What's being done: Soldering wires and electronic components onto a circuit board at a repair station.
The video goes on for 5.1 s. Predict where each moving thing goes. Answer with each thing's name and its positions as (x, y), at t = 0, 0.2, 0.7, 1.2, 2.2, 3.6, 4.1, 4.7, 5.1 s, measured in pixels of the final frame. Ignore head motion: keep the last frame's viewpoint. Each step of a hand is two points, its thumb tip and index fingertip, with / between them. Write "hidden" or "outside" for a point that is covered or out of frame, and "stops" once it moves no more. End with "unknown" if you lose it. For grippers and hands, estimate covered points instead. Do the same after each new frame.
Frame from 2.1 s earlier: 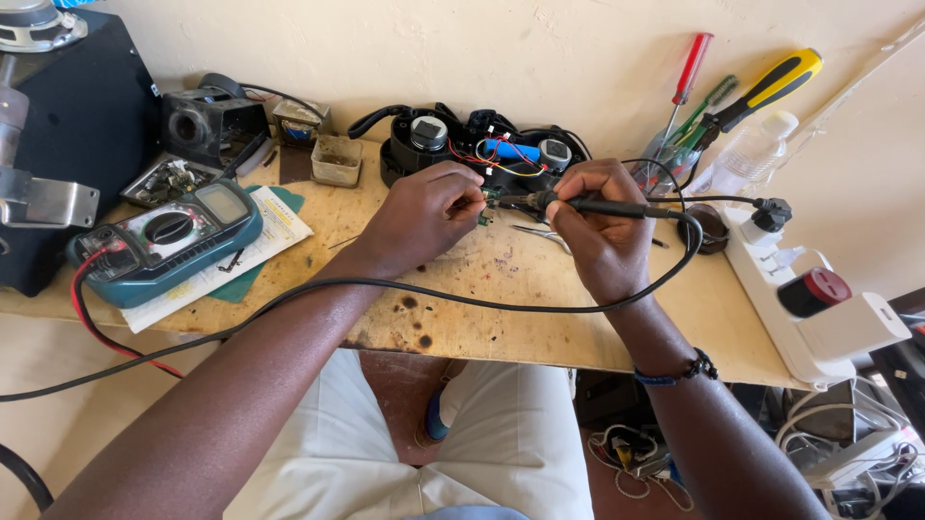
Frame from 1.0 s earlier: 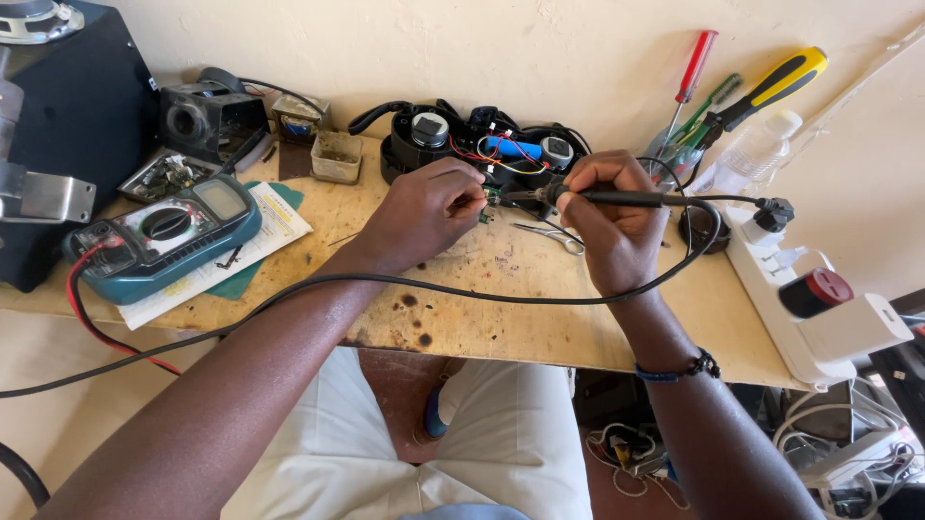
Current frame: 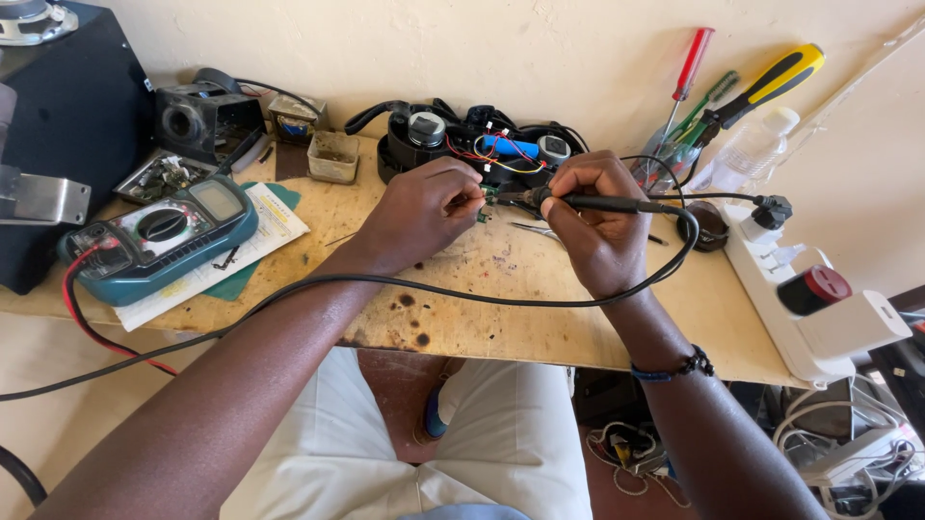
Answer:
black soldering iron: (578, 202) (575, 190) (575, 181) (578, 180) (569, 180) (674, 188) (619, 181) (248, 63) (155, 104)
small green circuit board: (484, 202) (484, 201) (484, 202) (484, 202) (484, 203) (485, 202) (485, 204) (482, 226) (480, 237)
left hand: (475, 198)/(475, 199) (474, 198)/(473, 200) (472, 200)/(472, 196) (473, 199)/(472, 197) (473, 200)/(473, 198) (473, 196)/(472, 195) (464, 204)/(463, 208) (475, 215)/(463, 217) (477, 224)/(474, 215)
right hand: (547, 193)/(559, 191) (543, 187)/(552, 184) (546, 186)/(554, 180) (550, 180)/(557, 174) (542, 179)/(550, 174) (642, 178)/(674, 178) (586, 176)/(609, 153) (217, 82)/(225, 69) (142, 111)/(142, 92)

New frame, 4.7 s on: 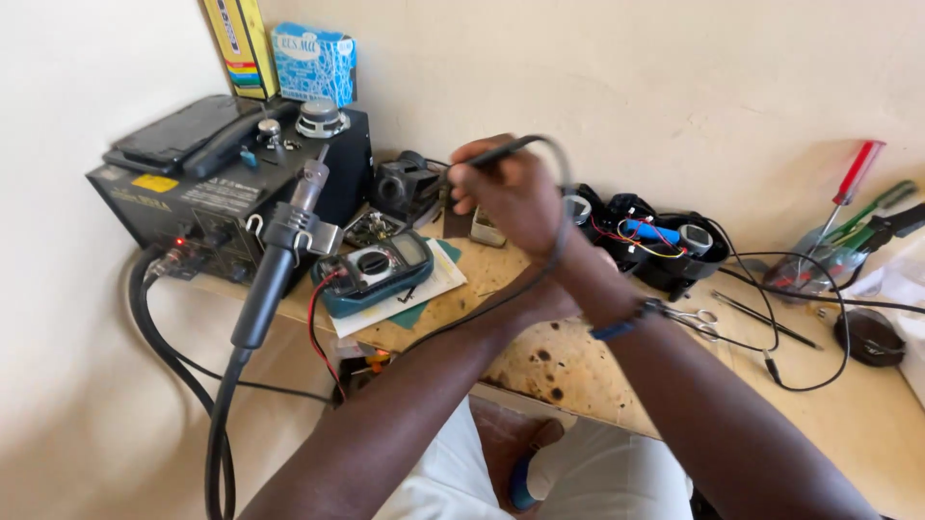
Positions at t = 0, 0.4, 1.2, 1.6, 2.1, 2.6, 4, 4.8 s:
black soldering iron: (480, 160) (404, 181) (376, 201) stops
small green circuit board: (620, 298) (614, 307) (603, 300) (609, 294) (614, 291) (628, 275) (566, 186) (662, 259)
thin black USB cable: (831, 289) (831, 289) (831, 289) (831, 289) (838, 272) (845, 276) (641, 324) (613, 370)
left hand: (613, 287)/(601, 287) (613, 295)/(611, 286) (617, 274)/(614, 269) (625, 274)/(625, 266) (624, 259)/(623, 252) (629, 251)/(633, 243) (555, 167)/(559, 197) (649, 251)/(637, 291)
right hand: (456, 172)/(459, 162) (395, 184)/(396, 172) (610, 225)/(607, 215) (646, 296)/(644, 279) (642, 287)/(638, 275) (659, 281)/(654, 265) (683, 312)/(677, 303) (676, 264)/(668, 232)

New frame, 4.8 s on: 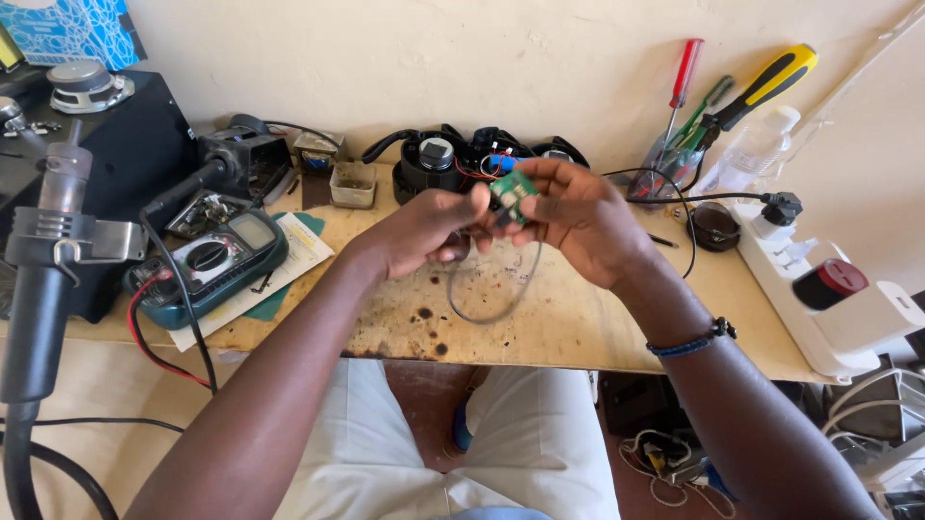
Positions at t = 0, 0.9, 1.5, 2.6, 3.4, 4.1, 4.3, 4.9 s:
small green circuit board: (512, 198) (517, 274) (515, 281) (509, 268) (505, 274) stops
thin black USB cable: (484, 321) (380, 252) (454, 275) stops
left hand: (492, 192)/(498, 235) (364, 197)/(407, 197) (475, 236)/(493, 228) (477, 228)/(490, 227) (470, 267)/(468, 266) (469, 272)/(466, 271) (466, 272)/(465, 269) (462, 255)/(446, 258)
right hand: (524, 201)/(516, 167) (517, 287)/(514, 253) (515, 269)/(514, 252) (498, 295)/(498, 241) (495, 297)/(495, 249) (494, 301)/(496, 255) (493, 292)/(493, 241) (240, 186)/(204, 160)

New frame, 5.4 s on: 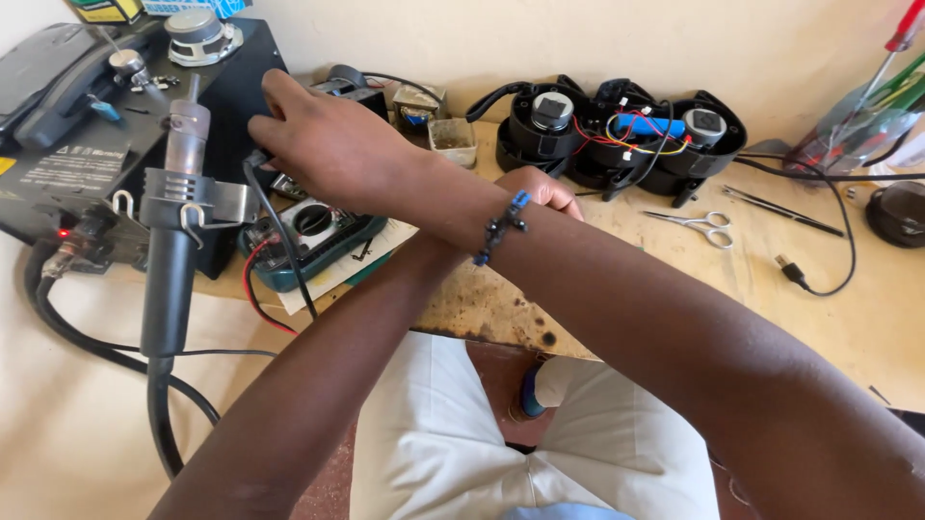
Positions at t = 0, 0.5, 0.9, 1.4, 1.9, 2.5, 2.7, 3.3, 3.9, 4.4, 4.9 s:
black soldering iron: (263, 155) (364, 71) (830, 89) (712, 181) (706, 189) (732, 177) (755, 169) (776, 168) (667, 148) (656, 156) (656, 156)
small green circuit board: (605, 276) (605, 276) (605, 276) (605, 276) (605, 274) (612, 273) (612, 267) (608, 203) stops
thin black USB cable: (844, 217) (844, 217) (844, 217) (844, 217) (844, 217) (469, 210) (465, 207) (454, 204) stops
left hand: (540, 243)/(524, 248) (557, 257)/(543, 262) (582, 271)/(570, 270) (578, 270)/(570, 264) (580, 269)/(569, 269) (586, 296)/(575, 290) (582, 285)/(575, 281) (586, 227)/(587, 217) (602, 235)/(584, 228) (582, 218)/(575, 210) (579, 236)/(569, 225)
right hand: (272, 154)/(285, 142) (345, 69)/(340, 69) outside/(830, 80) (719, 192)/(732, 159) (690, 180)/(712, 167) (717, 170)/(742, 152) (741, 165)/(769, 144) (725, 165)/(776, 159) (646, 194)/(632, 177) (620, 205)/(621, 180) (619, 205)/(620, 177)

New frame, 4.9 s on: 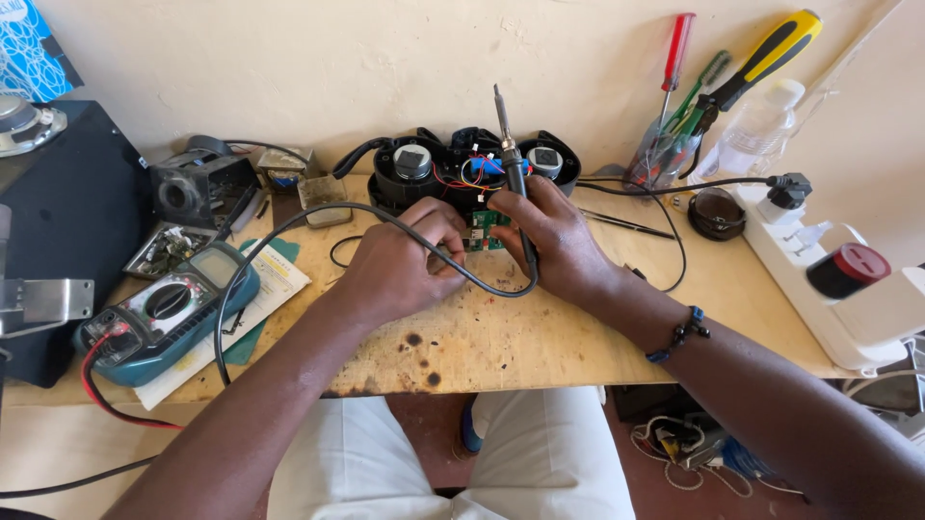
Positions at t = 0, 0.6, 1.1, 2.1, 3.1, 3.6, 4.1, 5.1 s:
black soldering iron: (516, 181) (512, 181) (511, 182) (512, 177) (515, 179) (514, 177) (529, 169) (614, 186)
left hand: (465, 261)/(452, 252) (455, 262)/(451, 251) (464, 247)/(459, 246) (446, 235)/(452, 229) (456, 255)/(456, 249) stops
right hand: (494, 228)/(489, 203) (492, 227)/(488, 202) (489, 229)/(486, 203) (491, 226)/(486, 208) (489, 226)/(485, 207) (489, 227)/(485, 209) (491, 219)/(492, 191) (636, 146)/(588, 182)

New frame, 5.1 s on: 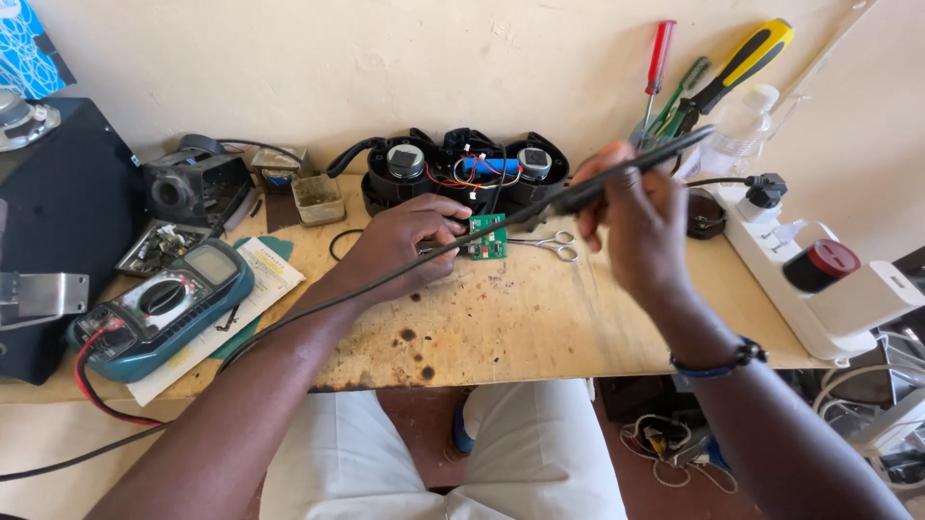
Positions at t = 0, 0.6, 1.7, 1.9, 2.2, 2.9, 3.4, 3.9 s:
black soldering iron: (600, 185) (578, 204) (568, 214) (562, 208) (561, 204) (565, 217) stops
right hand: (620, 146)/(575, 182) (541, 209)/(551, 208) (530, 213)/(545, 214) (534, 204)/(543, 208) (529, 207)/(541, 205) (533, 223)/(556, 206) (528, 222)/(550, 208) (527, 222)/(548, 211)

